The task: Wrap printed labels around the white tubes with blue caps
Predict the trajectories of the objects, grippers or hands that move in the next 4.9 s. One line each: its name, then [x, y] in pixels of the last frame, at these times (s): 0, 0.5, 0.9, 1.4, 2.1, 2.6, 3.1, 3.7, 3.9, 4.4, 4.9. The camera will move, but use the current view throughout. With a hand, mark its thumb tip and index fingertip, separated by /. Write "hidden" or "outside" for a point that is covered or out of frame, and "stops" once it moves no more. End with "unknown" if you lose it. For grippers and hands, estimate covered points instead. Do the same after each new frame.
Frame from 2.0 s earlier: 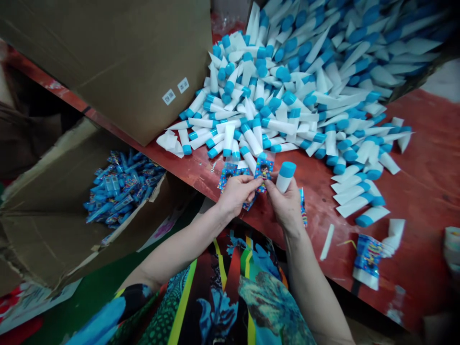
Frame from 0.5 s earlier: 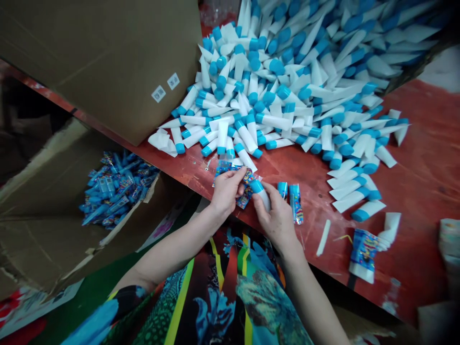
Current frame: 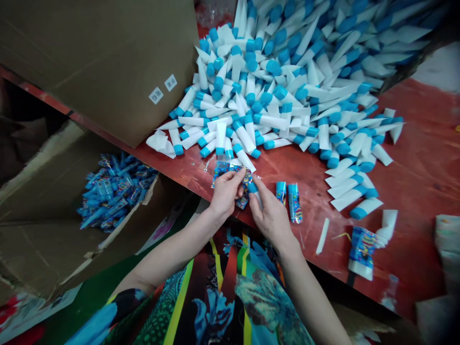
white tube with blue cap: [256, 194] [255, 196] [251, 201] [249, 204] [246, 208] [248, 213] [265, 204] [264, 205] [263, 203] [260, 193] [256, 195]
blue printed label sleeve: [245, 187] [245, 185] [251, 183] [252, 183] [252, 186] [249, 188] [249, 189] [250, 190] [250, 189] [245, 168] [254, 189]
left hand: [248, 165]/[241, 181] [246, 165]/[239, 181] [255, 171]/[246, 183] [254, 172]/[249, 184] [253, 172]/[241, 190] [250, 169]/[242, 188] [250, 168]/[242, 185] [251, 170]/[244, 187] [250, 167]/[244, 187] [262, 169]/[251, 188] [266, 173]/[253, 168]
right hand: [250, 194]/[249, 176] [249, 197]/[248, 180] [244, 205]/[244, 184] unknown

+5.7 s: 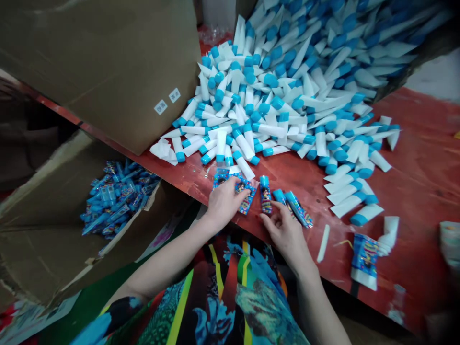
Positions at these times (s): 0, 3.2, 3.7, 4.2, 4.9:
white tube with blue cap: hidden hidden [265, 183] [259, 192] [251, 203]
left hand: [247, 191]/[244, 187] [247, 180]/[241, 193] [250, 178]/[242, 190] [243, 175]/[236, 187] [240, 173]/[233, 188]

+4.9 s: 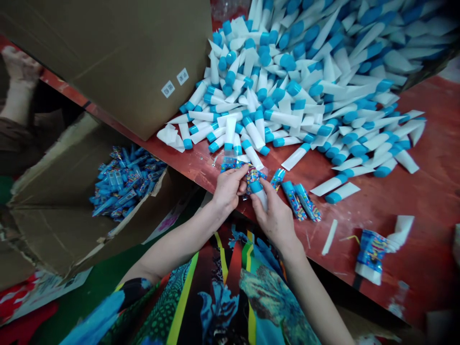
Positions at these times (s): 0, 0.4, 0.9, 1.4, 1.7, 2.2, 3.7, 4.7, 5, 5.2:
white tube with blue cap: [259, 194] [258, 191] [261, 194] [267, 194] [272, 190] [254, 202] [256, 214] [267, 202] stops
left hand: [250, 163]/[242, 177] [249, 163]/[243, 176] [247, 163]/[241, 176] [246, 166]/[241, 180] [250, 170]/[245, 184] [256, 171]/[246, 183] [251, 171]/[249, 184] [250, 170]/[248, 182] [257, 166]/[249, 182] [258, 164]/[248, 180]
right hand: [250, 195]/[255, 178] [250, 194]/[255, 175] [252, 194]/[255, 178] [251, 193]/[260, 182] [255, 185]/[265, 180] [249, 202]/[248, 191] [249, 210]/[249, 196] [258, 205]/[261, 181] stops

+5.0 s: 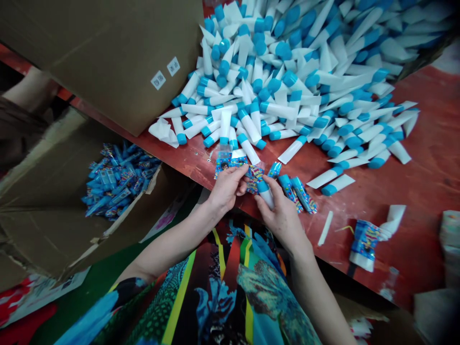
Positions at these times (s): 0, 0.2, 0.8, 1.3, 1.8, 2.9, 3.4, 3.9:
blue printed label sleeve: [254, 178] [254, 178] [256, 177] [254, 177] [255, 177] [257, 175] [257, 165] [261, 176]
left hand: [253, 160]/[245, 176] [255, 158]/[245, 175] [254, 164]/[250, 181] [252, 167]/[250, 182] [254, 167]/[252, 183] [267, 175]/[256, 192] [271, 169]/[260, 183] [285, 179]/[268, 201]
right hand: [256, 196]/[257, 175] [255, 196]/[257, 174] [252, 195]/[256, 175] [249, 197]/[255, 175] [250, 198]/[255, 176] [252, 194]/[261, 181] [265, 194]/[265, 182] [268, 189]/[268, 189]

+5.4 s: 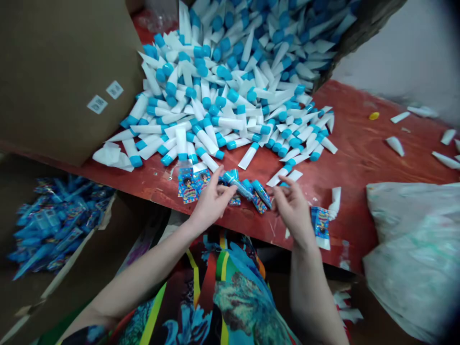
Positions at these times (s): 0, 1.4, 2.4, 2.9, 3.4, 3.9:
white tube with blue cap: [243, 190] hidden [229, 186] stops
white tube with blue cap: [280, 175] [240, 190] [241, 187] [230, 202] [231, 200] [221, 191]
blue printed label sleeve: [204, 180] [223, 187] [222, 193] [218, 190] [218, 187] [207, 170]
left hand: [238, 185]/[226, 167] [224, 190]/[211, 198] [220, 186]/[214, 197] [217, 175]/[212, 192] [220, 174]/[215, 193] [221, 171]/[215, 192]
right hand: [270, 184]/[273, 177] [224, 193]/[236, 179] [225, 188]/[233, 179] [221, 203]/[220, 186] [221, 202]/[219, 186] unknown

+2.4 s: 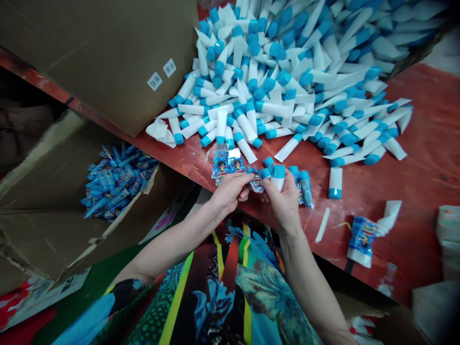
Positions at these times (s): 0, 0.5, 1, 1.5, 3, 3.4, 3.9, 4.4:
white tube with blue cap: [270, 164] [270, 164] [270, 164] [270, 164] [270, 164] [270, 164] [291, 167] [293, 168]
blue printed label sleeve: [277, 172] [277, 172] [277, 172] [277, 172] [277, 172] [277, 172] [294, 170] [296, 170]
white tube with blue cap: [265, 174] [265, 174] [265, 174] [265, 174] [265, 174] [280, 180] [298, 188] [299, 189]
blue printed label sleeve: hidden hidden hidden hidden [279, 193] [287, 192] [301, 191] [301, 192]
white tube with blue cap: [277, 178] [264, 191] [263, 190] [256, 178] [257, 179] hidden hidden hidden
blue printed label sleeve: [255, 181] [251, 177] [252, 174] [245, 155] [260, 183] hidden hidden hidden
white tube with blue cap: [336, 182] [336, 182] [336, 182] [336, 182] [331, 175] [254, 181] [271, 172] [269, 169]
left hand: [254, 173]/[249, 182] [254, 161]/[247, 178] [258, 161]/[250, 179] [260, 158]/[250, 178] [240, 173]/[230, 177] [235, 171]/[230, 179] [235, 168]/[228, 182] [248, 169]/[241, 179]
right hand: [262, 176]/[269, 169] [256, 190]/[255, 174] [254, 189]/[253, 174] unknown

